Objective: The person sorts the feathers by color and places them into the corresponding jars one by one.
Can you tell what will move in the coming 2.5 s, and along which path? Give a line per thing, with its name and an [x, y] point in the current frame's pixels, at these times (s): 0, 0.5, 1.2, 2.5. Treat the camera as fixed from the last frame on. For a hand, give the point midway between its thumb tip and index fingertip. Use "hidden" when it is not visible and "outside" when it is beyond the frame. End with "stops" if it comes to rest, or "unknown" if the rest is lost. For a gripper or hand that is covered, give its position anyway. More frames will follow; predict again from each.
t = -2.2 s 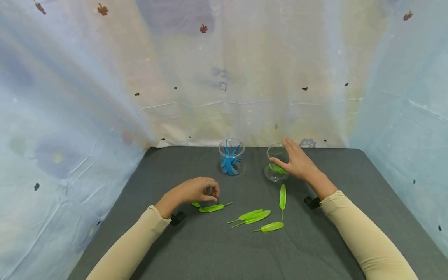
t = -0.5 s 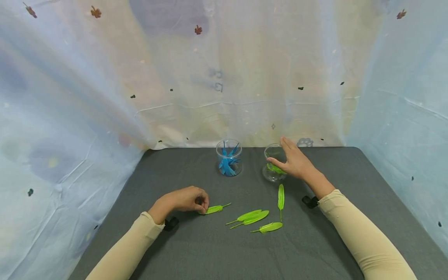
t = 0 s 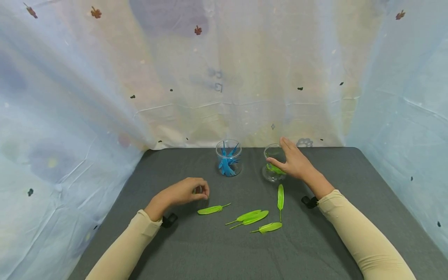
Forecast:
left hand: [204, 199] [207, 184] [213, 174] unknown

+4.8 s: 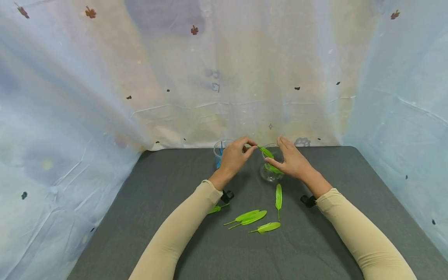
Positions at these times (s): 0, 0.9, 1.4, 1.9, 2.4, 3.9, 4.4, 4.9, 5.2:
left hand: [255, 147] [249, 156] [239, 172] [231, 194] [225, 204] [223, 210] [223, 210] [226, 204] [230, 196]

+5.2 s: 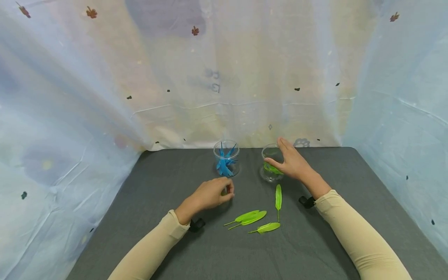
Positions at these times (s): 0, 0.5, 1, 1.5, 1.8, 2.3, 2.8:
green feather: hidden hidden [233, 190] [241, 179] [246, 167] [248, 154] hidden
left hand: [230, 197] [237, 186] [236, 178] [235, 168] [234, 159] [232, 149] unknown

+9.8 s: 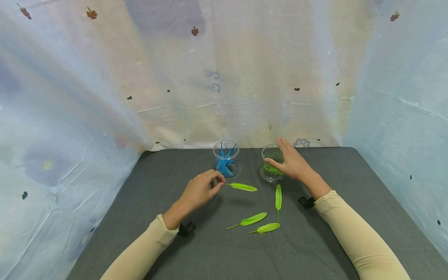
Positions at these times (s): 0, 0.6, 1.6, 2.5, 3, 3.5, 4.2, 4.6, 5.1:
green feather: [242, 187] [240, 170] [254, 149] [264, 150] [271, 153] [273, 156] hidden hidden hidden
left hand: [221, 185] [220, 167] [234, 146] [249, 145] [256, 147] [260, 150] [259, 152] [256, 157] [247, 170]

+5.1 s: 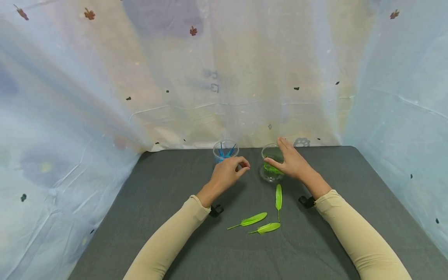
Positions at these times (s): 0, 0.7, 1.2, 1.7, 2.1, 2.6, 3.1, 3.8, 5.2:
green feather: [253, 219] [253, 219] [253, 219] [253, 219] [253, 220] [253, 224] [253, 225] [250, 212] [239, 190]
left hand: [247, 170] [239, 193] [233, 210] [231, 222] [231, 230] [229, 228] [228, 226] [225, 214] [219, 183]

